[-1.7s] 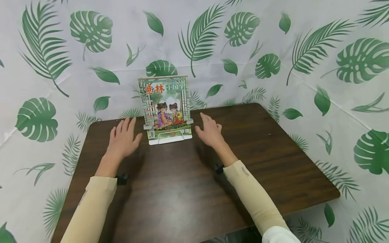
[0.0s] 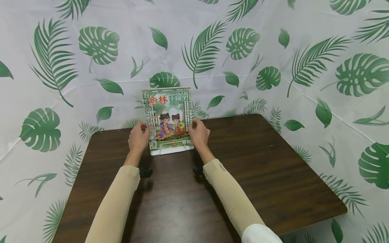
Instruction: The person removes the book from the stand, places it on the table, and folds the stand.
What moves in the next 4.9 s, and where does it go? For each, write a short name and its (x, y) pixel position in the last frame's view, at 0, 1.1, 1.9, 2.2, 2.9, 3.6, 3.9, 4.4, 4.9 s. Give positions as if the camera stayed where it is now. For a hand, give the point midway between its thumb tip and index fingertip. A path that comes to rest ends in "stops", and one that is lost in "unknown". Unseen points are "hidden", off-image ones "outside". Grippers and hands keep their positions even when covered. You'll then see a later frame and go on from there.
green illustrated book: (168, 117) (169, 110) (168, 102) (169, 100) (173, 93) (191, 90) (202, 94) (214, 103) (226, 116)
left hand: (149, 127) (147, 118) (147, 110) (149, 107) (152, 101) (169, 98) (179, 99) (194, 105) (208, 114)
right hand: (192, 122) (193, 116) (193, 108) (194, 106) (199, 100) (215, 101) (225, 105) (237, 113) (248, 125)

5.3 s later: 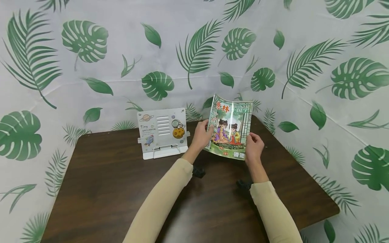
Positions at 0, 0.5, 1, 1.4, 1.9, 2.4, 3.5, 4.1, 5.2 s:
green illustrated book: (230, 129) (229, 138) (228, 142) stops
white folding book stand: (163, 132) (163, 132) (163, 132) (163, 132) (163, 132) (163, 132) (163, 132) (159, 139) (156, 142)
left hand: (213, 123) (213, 132) (211, 140) (212, 138) (211, 139) (212, 139) (182, 115) (155, 109) (149, 113)
right hand: (250, 134) (251, 138) (249, 143) (249, 143) (249, 147) (248, 150) (198, 143) (184, 149) (183, 154)

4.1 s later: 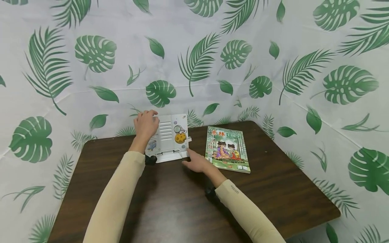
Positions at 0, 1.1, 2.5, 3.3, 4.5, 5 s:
left hand: (159, 115) (153, 119) (150, 121) (151, 126) (149, 134) (151, 134)
right hand: (185, 153) (185, 158) (182, 149) (183, 146) (181, 142) (180, 140)

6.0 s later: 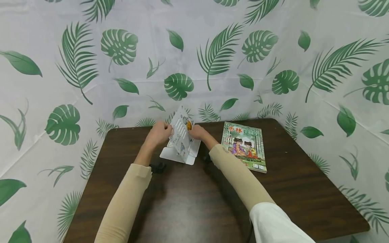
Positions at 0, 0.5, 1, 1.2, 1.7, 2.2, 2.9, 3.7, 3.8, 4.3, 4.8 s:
left hand: (170, 130) (175, 133) (177, 133) (180, 130) (175, 130) (180, 134) (182, 136) (181, 138) (181, 140) stops
right hand: (193, 130) (190, 128) (188, 128) (188, 128) (182, 118) (175, 128) (175, 131) (175, 132) (176, 132) (179, 130) (189, 128)

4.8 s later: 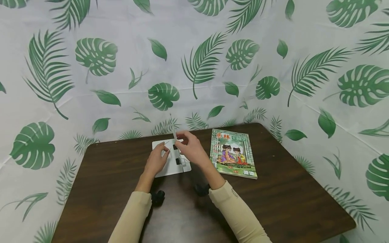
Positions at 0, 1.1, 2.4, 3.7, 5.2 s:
white folding book stand: (174, 151) (174, 149) (170, 151) (163, 151) (163, 155)
left hand: (171, 152) (176, 153) (165, 136) (145, 156) (145, 169)
right hand: (177, 138) (176, 138) (166, 142) (145, 165) (147, 168)

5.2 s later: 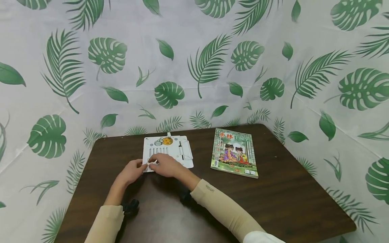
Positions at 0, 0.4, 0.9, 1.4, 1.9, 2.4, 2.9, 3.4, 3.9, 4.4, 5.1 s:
left hand: (150, 163) (149, 165) (147, 170) (146, 170) (145, 167) (151, 167) (152, 170) (150, 167) (149, 161) (148, 155) (150, 150)
right hand: (152, 162) (173, 137) (185, 137) (184, 139) (184, 140) (186, 142) (187, 146) (189, 150) (189, 154) (190, 158) (190, 163)

